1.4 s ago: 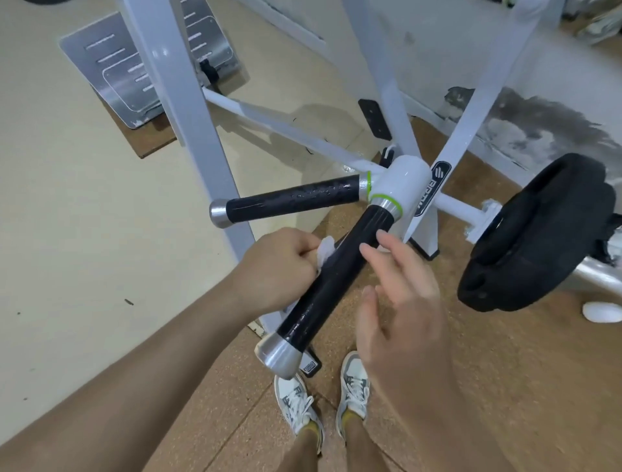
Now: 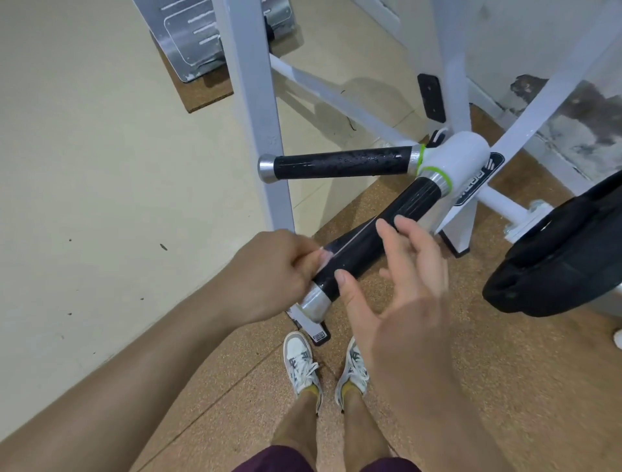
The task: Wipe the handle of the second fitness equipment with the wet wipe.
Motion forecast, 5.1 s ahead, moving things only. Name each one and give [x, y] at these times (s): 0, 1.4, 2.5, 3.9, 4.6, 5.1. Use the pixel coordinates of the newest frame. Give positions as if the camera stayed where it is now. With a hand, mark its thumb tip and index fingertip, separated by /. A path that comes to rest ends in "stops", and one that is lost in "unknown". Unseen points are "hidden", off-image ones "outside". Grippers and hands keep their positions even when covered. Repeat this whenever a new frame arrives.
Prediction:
white wet wipe: [325, 258] [437, 225] [427, 227] [349, 302] [337, 314] [334, 302]
left hand: [328, 249]/[318, 282] [410, 213]/[428, 188] [389, 264]/[417, 206] [328, 265]/[351, 256] [322, 293]/[336, 266] [283, 290]/[311, 284]
right hand: [342, 269]/[375, 216] [423, 226]/[439, 215] [415, 225]/[431, 209] [340, 307]/[340, 309] [335, 316]/[333, 315] [322, 312]/[321, 292]

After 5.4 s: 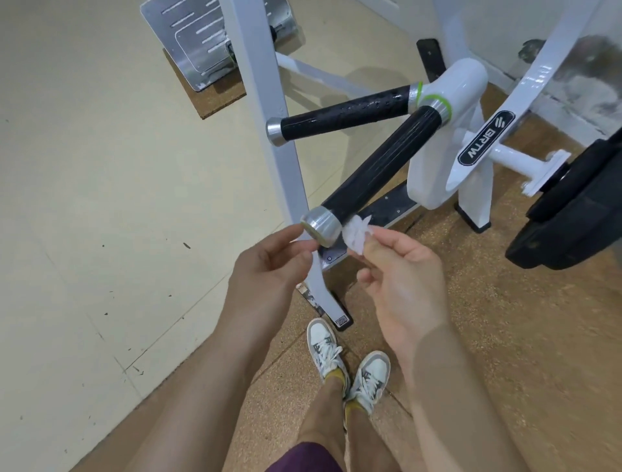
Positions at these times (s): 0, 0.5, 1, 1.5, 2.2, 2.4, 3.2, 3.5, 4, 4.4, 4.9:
white wet wipe: [357, 234] [300, 258] [296, 111] [294, 16] [306, 42] [308, 61] [286, 124] [292, 153] [281, 126] [290, 116] [284, 115]
left hand: [311, 251]/[311, 222] [314, 255]/[321, 203] [252, 125]/[262, 113] outside [276, 48]/[270, 31] [300, 95]/[299, 81] [273, 130]/[272, 115] [272, 135]/[270, 116] [269, 128]/[268, 109] [273, 119]/[271, 103] [277, 121]/[278, 108]
right hand: [353, 244]/[352, 230] [307, 235]/[298, 238] [334, 109]/[327, 98] outside/[350, 10] [331, 8]/[327, 5] [311, 39]/[297, 16] [304, 127]/[307, 129] [310, 142]/[301, 153] [309, 129]/[291, 134] [297, 105]/[284, 117] [291, 105]/[280, 116]

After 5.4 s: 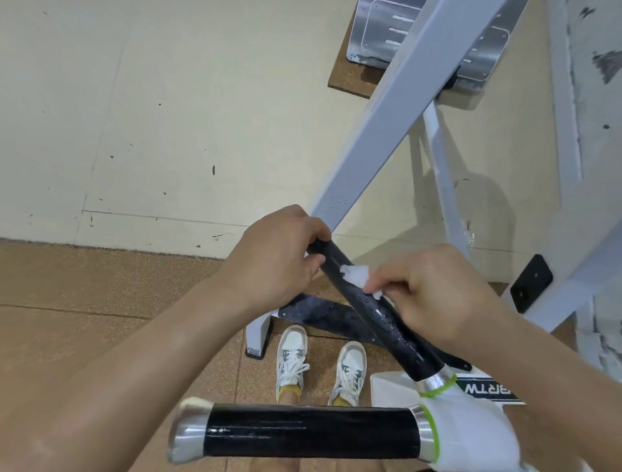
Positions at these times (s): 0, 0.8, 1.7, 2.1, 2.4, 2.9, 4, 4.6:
white wet wipe: [358, 276] [370, 290] [386, 315] [435, 356] [443, 346] [453, 390] [393, 340] [375, 340]
left hand: [324, 252]/[333, 232] [359, 283]/[367, 276] [384, 316]/[408, 282] [431, 347]/[438, 351] [467, 370]/[443, 346] [474, 377]/[473, 378] [381, 346]/[398, 349] [346, 325]/[373, 329]
right hand: [386, 281]/[358, 289] [355, 293]/[357, 296] [394, 322]/[392, 321] [434, 375]/[447, 352] [455, 353]/[460, 334] [464, 355]/[462, 357] [450, 380]/[458, 366] [435, 364]/[434, 358]

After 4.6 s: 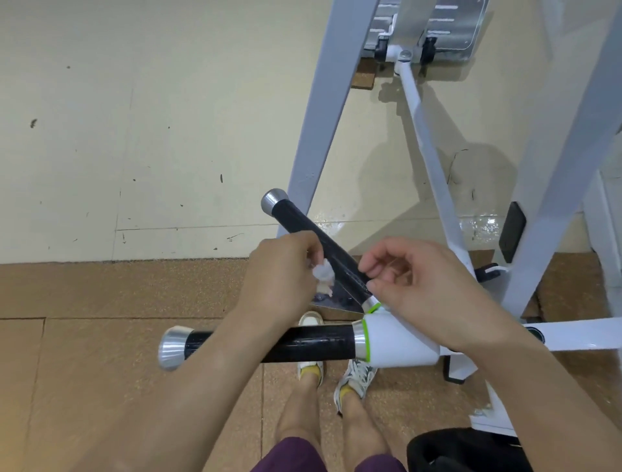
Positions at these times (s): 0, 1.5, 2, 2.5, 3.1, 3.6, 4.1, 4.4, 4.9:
white wet wipe: [324, 273] [326, 247] [305, 251] [268, 215] [299, 243] [330, 272] [362, 304] [386, 272] [380, 267]
left hand: [299, 264]/[319, 264] [324, 245]/[313, 245] [305, 255]/[303, 246] [263, 224]/[260, 213] [301, 264]/[310, 257] [329, 271]/[329, 292] [355, 286]/[337, 306] [383, 266]/[392, 254] [383, 288]/[390, 278]
right hand: [370, 284]/[361, 274] [325, 247]/[308, 252] [352, 251]/[336, 256] [353, 257]/[339, 265] [355, 257]/[343, 263] [360, 257]/[349, 263] [386, 258]/[372, 256] [387, 273]/[388, 255] [372, 258]/[361, 259]

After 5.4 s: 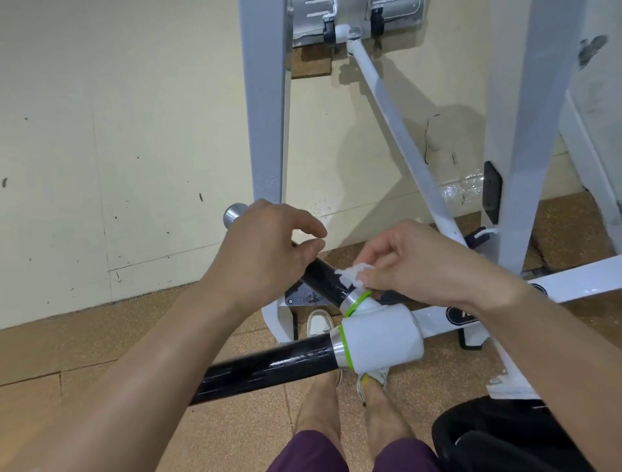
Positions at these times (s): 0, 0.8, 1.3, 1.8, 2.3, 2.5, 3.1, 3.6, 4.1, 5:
white wet wipe: [354, 275] [313, 247] [293, 235] [278, 226] [244, 201] [250, 200] [249, 208] [250, 199] [255, 212] [248, 159]
left hand: [321, 234]/[329, 229] [317, 245]/[321, 242] [298, 231]/[297, 236] [236, 208]/[238, 203] [233, 209]/[241, 197] [236, 205]/[240, 198] [232, 206]/[244, 199] [240, 201]/[256, 193] [238, 206]/[250, 204] [241, 156]/[255, 157]
right hand: [349, 273]/[351, 278] [330, 252]/[317, 237] [305, 237]/[294, 216] [285, 234]/[282, 226] [247, 210]/[243, 202] [247, 211]/[257, 221] [261, 210]/[255, 217] [255, 209]/[251, 210] [253, 211]/[251, 212] [263, 170]/[252, 155]

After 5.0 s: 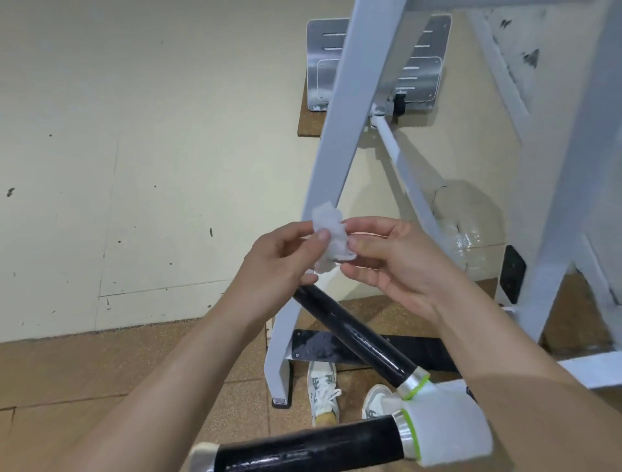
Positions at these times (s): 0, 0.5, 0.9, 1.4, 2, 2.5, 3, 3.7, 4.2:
white wet wipe: [330, 234] [573, 319] hidden hidden hidden hidden outside outside outside
left hand: [330, 233]/[336, 232] [526, 225]/[522, 245] unknown
right hand: [341, 244]/[334, 231] outside unknown

